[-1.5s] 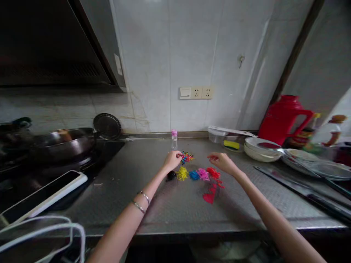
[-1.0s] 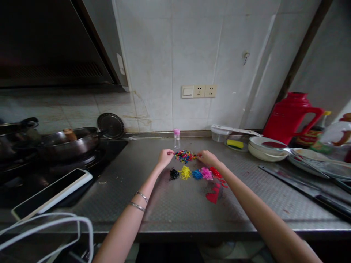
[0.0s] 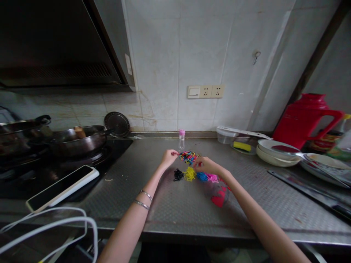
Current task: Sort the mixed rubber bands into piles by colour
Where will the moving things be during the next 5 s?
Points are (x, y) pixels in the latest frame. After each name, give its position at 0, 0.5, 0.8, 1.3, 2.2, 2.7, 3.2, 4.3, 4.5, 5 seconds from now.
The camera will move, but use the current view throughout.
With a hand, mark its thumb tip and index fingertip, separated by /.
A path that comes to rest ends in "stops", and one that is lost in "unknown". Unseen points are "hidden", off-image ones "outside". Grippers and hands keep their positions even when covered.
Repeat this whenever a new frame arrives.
left hand: (176, 155)/(179, 155) (179, 158)/(180, 159) (184, 158)/(182, 159) (181, 155)/(182, 158) (184, 161)/(186, 161) (181, 160)/(184, 160) (177, 160)/(179, 159) (181, 158)/(182, 159) (179, 157)/(180, 157) (186, 155)/(186, 155)
right hand: (197, 168)/(194, 169) (205, 158)/(203, 158) (205, 159)/(202, 158) (205, 160)/(202, 159) (201, 160)/(201, 160) (204, 158)/(204, 159) (197, 165)/(195, 166) (202, 165)/(199, 166) (202, 165)/(199, 165) (206, 160)/(203, 160)

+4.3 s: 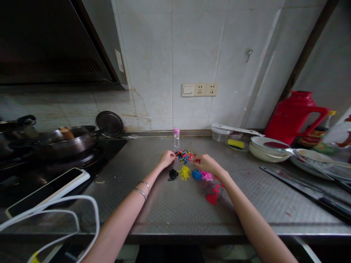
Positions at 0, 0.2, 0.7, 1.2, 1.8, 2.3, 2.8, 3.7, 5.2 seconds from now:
left hand: (175, 157)/(176, 158) (174, 156)/(175, 157) (180, 154)/(181, 154) (188, 166)/(191, 167) (177, 156)/(179, 156) (174, 154)/(176, 154) (173, 156)/(175, 156) (174, 158)/(175, 160) (189, 157)/(190, 157)
right hand: (196, 164)/(193, 165) (197, 164)/(194, 164) (200, 159)/(198, 158) (204, 157)/(202, 156) (197, 160)/(194, 159) (194, 161)/(194, 160) (210, 166)/(208, 167) (205, 173)/(199, 169) (216, 176)/(212, 170)

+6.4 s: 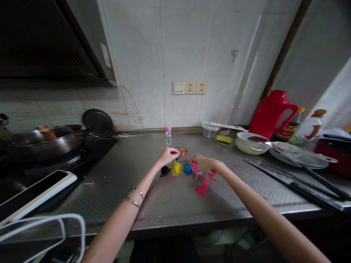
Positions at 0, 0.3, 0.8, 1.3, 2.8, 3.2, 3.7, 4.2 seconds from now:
pile of pink rubber bands: (195, 167) (197, 166) (199, 165) (200, 167) (201, 171) stops
left hand: (179, 155)/(180, 155) (180, 156)/(181, 156) (188, 170)/(189, 163) (189, 174)/(188, 168) (179, 170)/(182, 169) (180, 170)/(183, 170) (180, 165)/(184, 167) (179, 167)/(183, 170)
right hand: (196, 173)/(192, 167) (199, 171)/(196, 168) (197, 171)/(192, 166) (199, 169)/(195, 169) (188, 172)/(183, 169) (189, 171)/(185, 168) (191, 165)/(186, 162) unknown

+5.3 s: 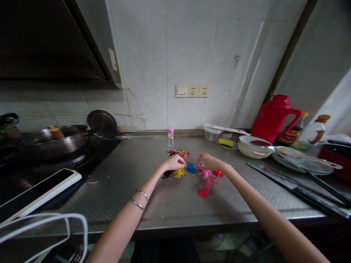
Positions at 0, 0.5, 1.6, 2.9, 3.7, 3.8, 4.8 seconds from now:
left hand: (184, 166)/(187, 168) (184, 163)/(186, 165) (183, 162)/(186, 163) (168, 155)/(168, 156) (174, 153)/(176, 154) (180, 156)/(181, 158) (171, 154)/(171, 154)
right hand: (201, 167)/(198, 166) (212, 166)/(209, 164) (216, 179)/(215, 179) (187, 154)/(184, 154) (183, 156)/(182, 155) (183, 155)/(182, 155) (189, 155)/(189, 156)

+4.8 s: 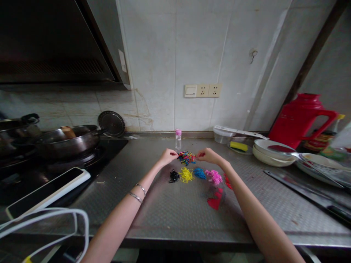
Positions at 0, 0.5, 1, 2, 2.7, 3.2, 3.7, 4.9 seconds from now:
left hand: (178, 156)/(179, 157) (183, 159)/(184, 159) (189, 163)/(186, 164) (182, 160)/(183, 162) (182, 155)/(182, 156) (196, 167)/(199, 168) (192, 170)/(193, 170) (175, 155)/(176, 156)
right hand: (198, 159)/(197, 160) (198, 160)/(198, 161) (197, 162)/(195, 162) (197, 162)/(197, 164) (201, 160)/(199, 161) (202, 157)/(199, 157) (201, 159)/(199, 159) (232, 167)/(230, 169)

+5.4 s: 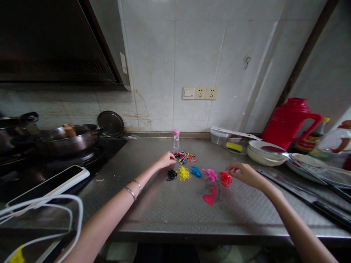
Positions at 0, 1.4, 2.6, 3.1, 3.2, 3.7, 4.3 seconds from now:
left hand: (177, 162)/(177, 162) (178, 163)/(179, 164) (171, 160)/(173, 161) (175, 163)/(176, 164) (175, 163)/(177, 164) (184, 162)/(185, 163) (187, 163)/(188, 164)
right hand: (230, 172)/(226, 172) (192, 164)/(190, 164) (199, 164)/(196, 164) (199, 161)/(197, 161) (199, 161)/(197, 161) (200, 158)/(197, 157) (201, 157)/(198, 156)

